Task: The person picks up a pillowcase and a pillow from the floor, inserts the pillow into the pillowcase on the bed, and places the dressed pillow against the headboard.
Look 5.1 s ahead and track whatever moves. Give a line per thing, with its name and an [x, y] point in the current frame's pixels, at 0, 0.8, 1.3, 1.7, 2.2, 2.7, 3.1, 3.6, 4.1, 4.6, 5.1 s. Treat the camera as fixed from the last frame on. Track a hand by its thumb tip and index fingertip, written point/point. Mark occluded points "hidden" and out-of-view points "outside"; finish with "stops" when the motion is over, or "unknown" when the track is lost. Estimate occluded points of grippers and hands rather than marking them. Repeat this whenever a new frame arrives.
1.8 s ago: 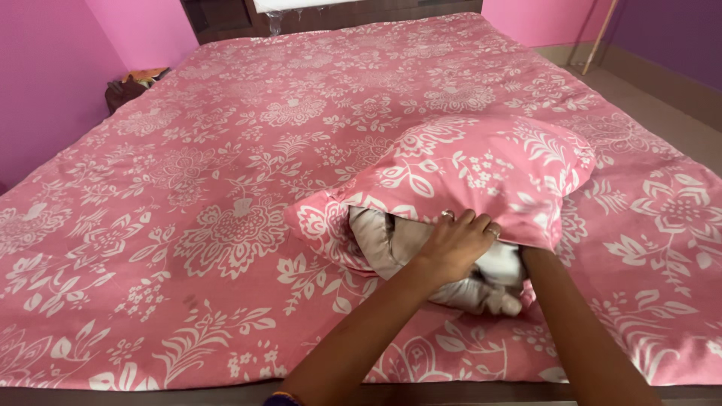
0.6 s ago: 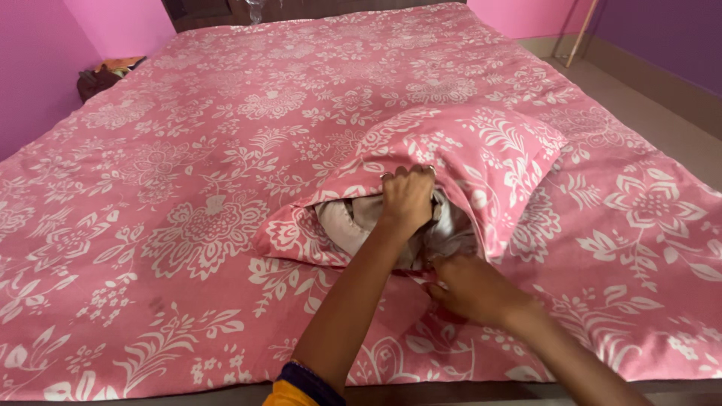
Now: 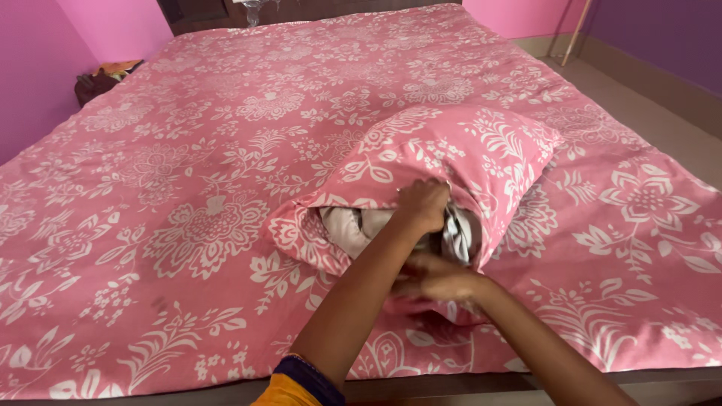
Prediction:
pink floral pillowcase: [440, 180] [435, 196] [441, 197] [433, 194] [436, 197] [428, 201] [432, 201] [425, 199] [424, 201] [425, 202] [433, 196]
white and grey pillow: [381, 229] [408, 221] [407, 207] [410, 203] [413, 201] hidden hidden hidden hidden hidden hidden
left hand: [434, 217]/[441, 198] [343, 223]/[336, 209] [341, 192]/[342, 179] [340, 195]/[332, 199] [338, 189]/[332, 189] [320, 195]/[321, 184] [323, 205]/[321, 198] [312, 207]/[310, 192] [315, 210]/[311, 205] [313, 220]/[316, 219] [407, 181]/[390, 156]
right hand: [398, 295]/[385, 278] [420, 267]/[426, 248] [439, 243]/[455, 241] [453, 239]/[444, 205] [464, 238]/[459, 227] [449, 232]/[462, 223] [469, 237]/[474, 218] [455, 267]/[461, 245] [464, 265]/[459, 251] [453, 271]/[448, 258] [413, 215]/[420, 182]

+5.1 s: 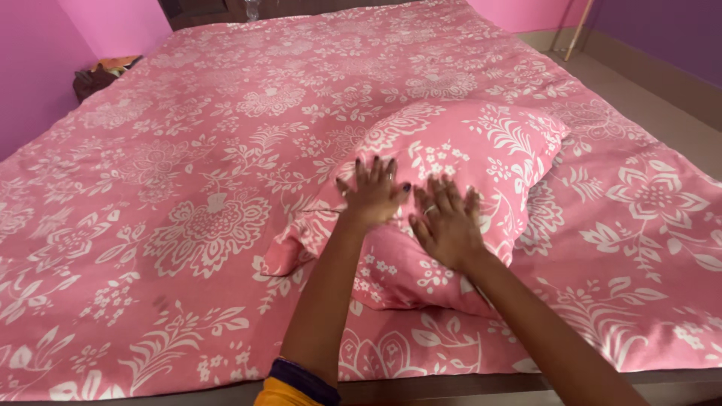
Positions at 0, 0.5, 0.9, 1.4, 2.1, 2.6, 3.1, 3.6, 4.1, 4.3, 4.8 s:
pink floral pillowcase: [431, 197] [437, 201] [437, 195] [437, 199] [428, 196] [422, 199] [423, 202] [416, 204] [418, 194] [417, 173] [427, 69]
left hand: [405, 181]/[388, 156] [402, 210]/[379, 182] [394, 216]/[390, 190] [470, 261]/[423, 190] [463, 272]/[418, 193] [455, 270]/[413, 193] [457, 274]/[415, 196] [423, 313]/[429, 222] [414, 249]/[414, 209] [366, 196]/[369, 164] [313, 9]/outside
right hand: [412, 217]/[419, 183] [416, 261]/[414, 224] [513, 189]/[530, 180] [511, 199]/[494, 202] [512, 180]/[491, 186] [492, 191]/[488, 198] [491, 197]/[483, 201] [496, 193]/[488, 199] [500, 179]/[489, 187] [492, 164]/[486, 169] [530, 12]/[511, 34]

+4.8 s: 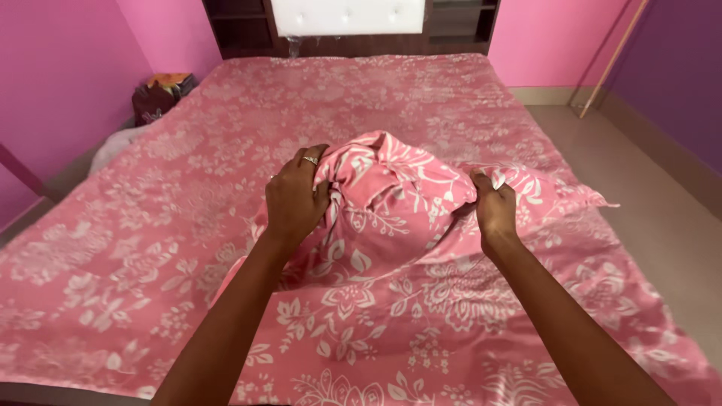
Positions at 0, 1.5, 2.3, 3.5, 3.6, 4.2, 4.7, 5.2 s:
pink floral pillowcase: [400, 214] outside outside outside outside outside outside outside
left hand: [326, 183]/[326, 146] outside outside outside outside outside outside outside
right hand: [479, 174]/[468, 181] outside outside outside outside outside outside outside

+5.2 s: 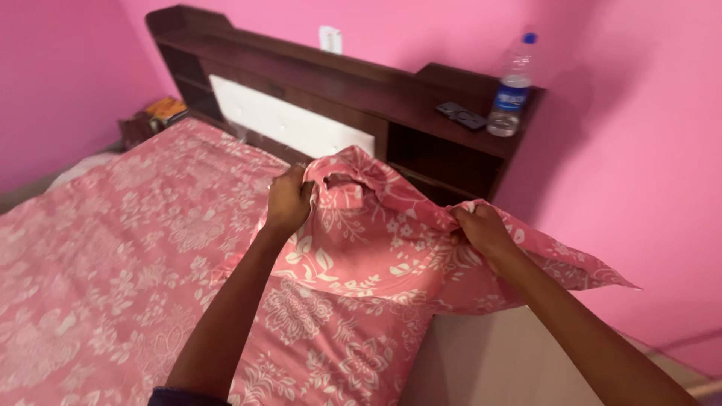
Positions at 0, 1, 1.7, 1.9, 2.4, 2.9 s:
pink floral pillowcase: [389, 242] [299, 199] [296, 218] [296, 218] [295, 210] [294, 218]
left hand: [311, 181]/[304, 178] [256, 167]/[246, 155] [280, 239]/[276, 255] [281, 237]/[276, 256] [260, 219]/[240, 228] [297, 254]/[291, 269]
right hand: [450, 207]/[449, 225] [325, 186]/[323, 194] [319, 203]/[321, 185] [325, 205]/[330, 193] [325, 194]/[321, 183] [339, 235]/[345, 223]

